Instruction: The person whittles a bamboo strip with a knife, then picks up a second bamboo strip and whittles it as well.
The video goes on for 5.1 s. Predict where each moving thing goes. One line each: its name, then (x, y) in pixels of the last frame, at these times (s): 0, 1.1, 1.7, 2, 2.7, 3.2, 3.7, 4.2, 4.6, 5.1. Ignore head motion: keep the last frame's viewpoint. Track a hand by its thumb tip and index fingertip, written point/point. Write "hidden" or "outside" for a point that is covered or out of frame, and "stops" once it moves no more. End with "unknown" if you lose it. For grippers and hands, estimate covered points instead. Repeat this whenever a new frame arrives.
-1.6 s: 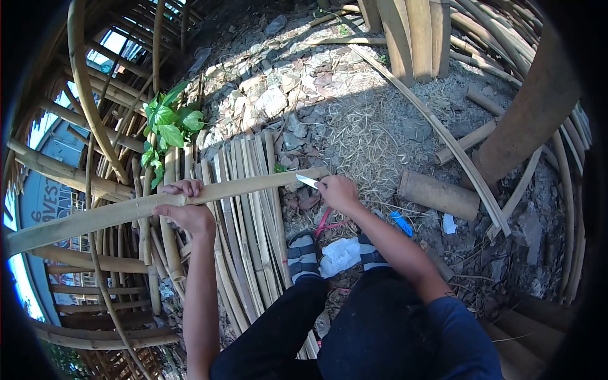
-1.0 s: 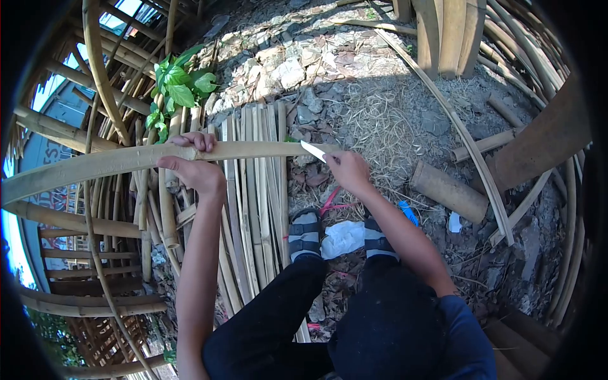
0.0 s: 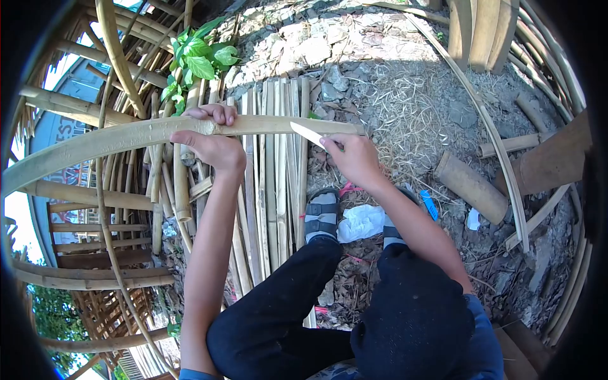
long flat bamboo strip: (181, 128) (177, 116) (173, 104) (174, 101) (174, 93) (173, 92) (172, 97) (176, 101) (176, 97) (177, 92)
knife with green handle: (321, 142) (270, 123) (281, 108) (276, 102) (271, 104) (291, 98) (275, 100) (281, 101) (286, 107) (277, 113)
left hand: (162, 144)/(202, 117) (168, 132)/(204, 105) (170, 113)/(205, 95) (171, 108)/(204, 94) (174, 99)/(206, 87) (173, 98)/(205, 88) (172, 106)/(205, 89) (174, 113)/(207, 89) (173, 110)/(207, 86) (172, 105)/(210, 81)
right hand: (330, 139)/(331, 141) (278, 125)/(287, 129) (276, 109)/(289, 114) (277, 103)/(291, 107) (281, 102)/(290, 107) (286, 103)/(298, 108) (281, 104)/(294, 109) (289, 107)/(304, 109) (292, 104)/(307, 109) (286, 109)/(296, 114)

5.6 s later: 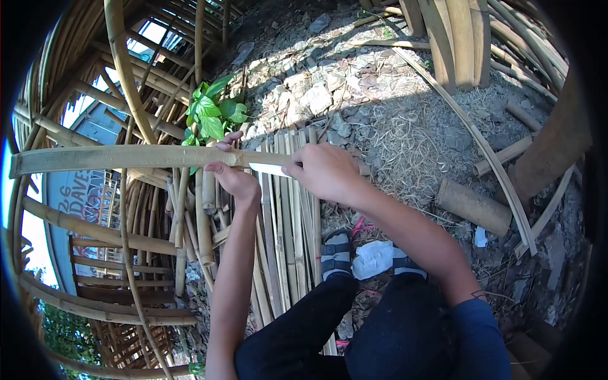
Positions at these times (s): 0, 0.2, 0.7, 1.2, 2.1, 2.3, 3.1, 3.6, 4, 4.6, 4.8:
long flat bamboo strip: (203, 157) (203, 158) (202, 161) (202, 164) (134, 150) (118, 115) (300, 245) (292, 239) (287, 236) (282, 236) (281, 236)
knife with green handle: (285, 171) (289, 173) (310, 171) (333, 174) (326, 150) (341, 141) (339, 219) (344, 199) (342, 198) (348, 192) (351, 191)
left hand: (201, 169)/(229, 146) (200, 170)/(228, 148) (200, 172)/(226, 149) (200, 174)/(225, 153) (125, 159)/(144, 133) (93, 102)/(114, 99) (309, 226)/(311, 245) (306, 216)/(302, 237) (303, 212)/(298, 231) (303, 210)/(298, 223) (304, 210)/(298, 224)
right hand: (292, 168)/(301, 171) (297, 170)/(307, 171) (315, 173)/(322, 175) (330, 173)/(340, 172) (331, 154)/(338, 163) (346, 147)/(352, 157) (336, 223)/(350, 221) (345, 202)/(359, 204) (345, 201)/(356, 199) (351, 195)/(365, 192) (354, 193)/(369, 193)

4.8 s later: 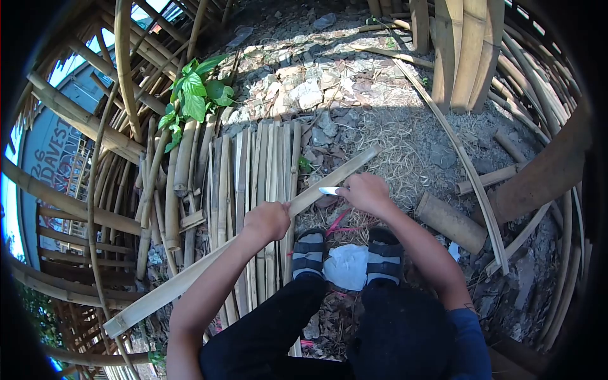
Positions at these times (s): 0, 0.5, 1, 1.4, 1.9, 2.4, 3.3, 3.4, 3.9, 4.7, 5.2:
long flat bamboo strip: (258, 229) (259, 230) (260, 227) (259, 228) (259, 226) (259, 226) (260, 224) (260, 224) (263, 224) (268, 222) (271, 225)
knife with green handle: (337, 191) (339, 193) (335, 195) (326, 197) (324, 194) (327, 187) (328, 188) (328, 193) (335, 188) (353, 175) (356, 175)
right hand: (340, 194)/(354, 196) (339, 196)/(352, 199) (336, 198)/(347, 201) (326, 201)/(340, 203) (325, 200)/(339, 196) (328, 192)/(341, 190) (332, 190)/(344, 188) (332, 194)/(343, 191) (340, 195)/(351, 195) (355, 177)/(363, 181) (358, 174)/(367, 176)

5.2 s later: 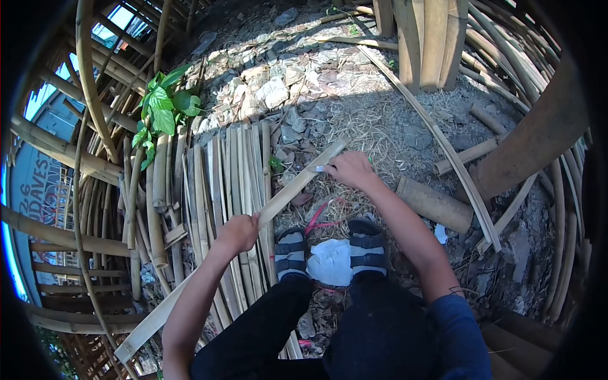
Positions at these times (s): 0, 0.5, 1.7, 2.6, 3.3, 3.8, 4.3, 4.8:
long flat bamboo strip: (244, 232) (246, 232) (244, 229) (246, 232) (250, 247) (251, 245) (251, 244) (249, 239)
knife with green handle: (326, 169) (321, 173) (322, 177) (327, 167) (333, 169) (336, 171) (340, 164) (347, 157)
left hand: (256, 214)/(249, 230) (257, 214)/(249, 231) (257, 214)/(247, 228) (256, 215)/(250, 234) (251, 237)/(244, 254) (251, 237)/(244, 253) (250, 235)/(244, 251) (247, 233)/(241, 248)
right hand: (327, 167)/(338, 169) (328, 172)/(339, 172) (326, 176)/(336, 176) (331, 169)/(340, 170) (338, 171)/(348, 172) (337, 173)/(346, 175) (342, 166)/(351, 169) (352, 160)/(356, 161)

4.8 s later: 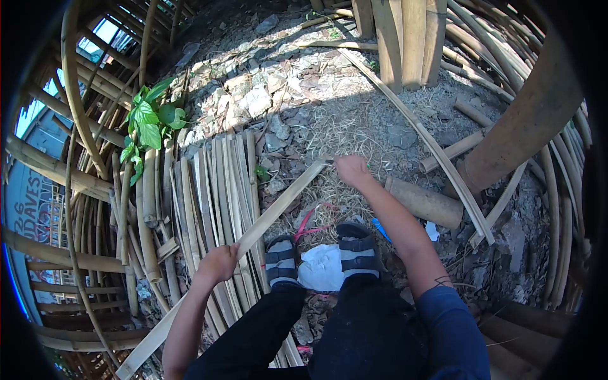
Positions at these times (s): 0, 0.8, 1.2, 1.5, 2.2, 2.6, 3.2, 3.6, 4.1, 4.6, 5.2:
long flat bamboo strip: (237, 250) (230, 243) (228, 239) (229, 239) (231, 241) (232, 243) (236, 248) stops
knife with green handle: (332, 161) (327, 168) (325, 171) (324, 171) (327, 168) (333, 172) (326, 178) (323, 176) (322, 181) (325, 172) (330, 166)
left hand: (235, 243)/(231, 259) (231, 235)/(222, 253) (232, 233)/(220, 250) (233, 234)/(221, 250) (235, 235)/(221, 252) (236, 239)/(223, 254) (239, 242)/(229, 258) (239, 240)/(227, 258) (237, 239)/(226, 258) (239, 240)/(228, 260) (239, 241)/(228, 265)
right hand: (337, 164)/(341, 165) (332, 171)/(328, 167) (328, 173)/(325, 169) (328, 173)/(324, 169) (333, 170)/(328, 168) (336, 176)/(333, 174) (329, 178)/(334, 181) (326, 177)/(329, 177) (326, 179)/(332, 181) (330, 170)/(333, 172) (334, 165)/(338, 169)

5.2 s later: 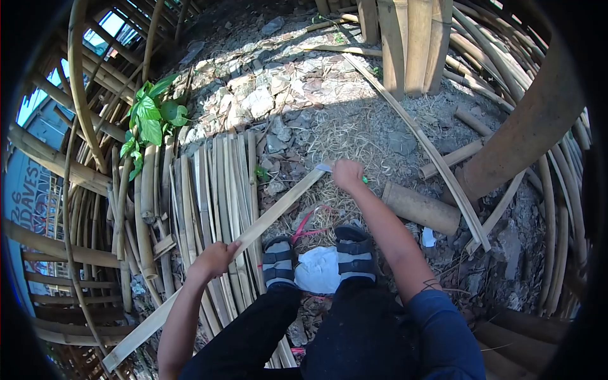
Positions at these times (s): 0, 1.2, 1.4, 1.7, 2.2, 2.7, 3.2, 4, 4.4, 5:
long flat bamboo strip: (232, 249) (219, 245) (210, 242) (203, 237) (209, 242) (212, 247) (215, 246) (222, 259) (202, 278) (265, 257)
knife with green handle: (331, 169) (348, 160) (338, 157) (342, 164) (310, 159) (312, 169) (324, 162) (312, 181) (310, 186) (341, 183)
left hand: (238, 240)/(226, 264) (211, 247)/(202, 269) (201, 249)/(193, 270) (190, 248)/(185, 274) (195, 251)/(191, 279) (202, 248)/(197, 276) (208, 247)/(200, 270) (229, 246)/(223, 267) (223, 247)/(218, 261) (257, 250)/(263, 268)
right hand: (334, 168)/(338, 172) (346, 162)/(349, 168) (338, 159)/(340, 162) (342, 167)/(346, 170) (317, 159)/(319, 160) (314, 170)/(323, 176) (317, 168)/(319, 155) (318, 191)/(320, 183) (321, 198)/(319, 189) (322, 182)/(324, 192)

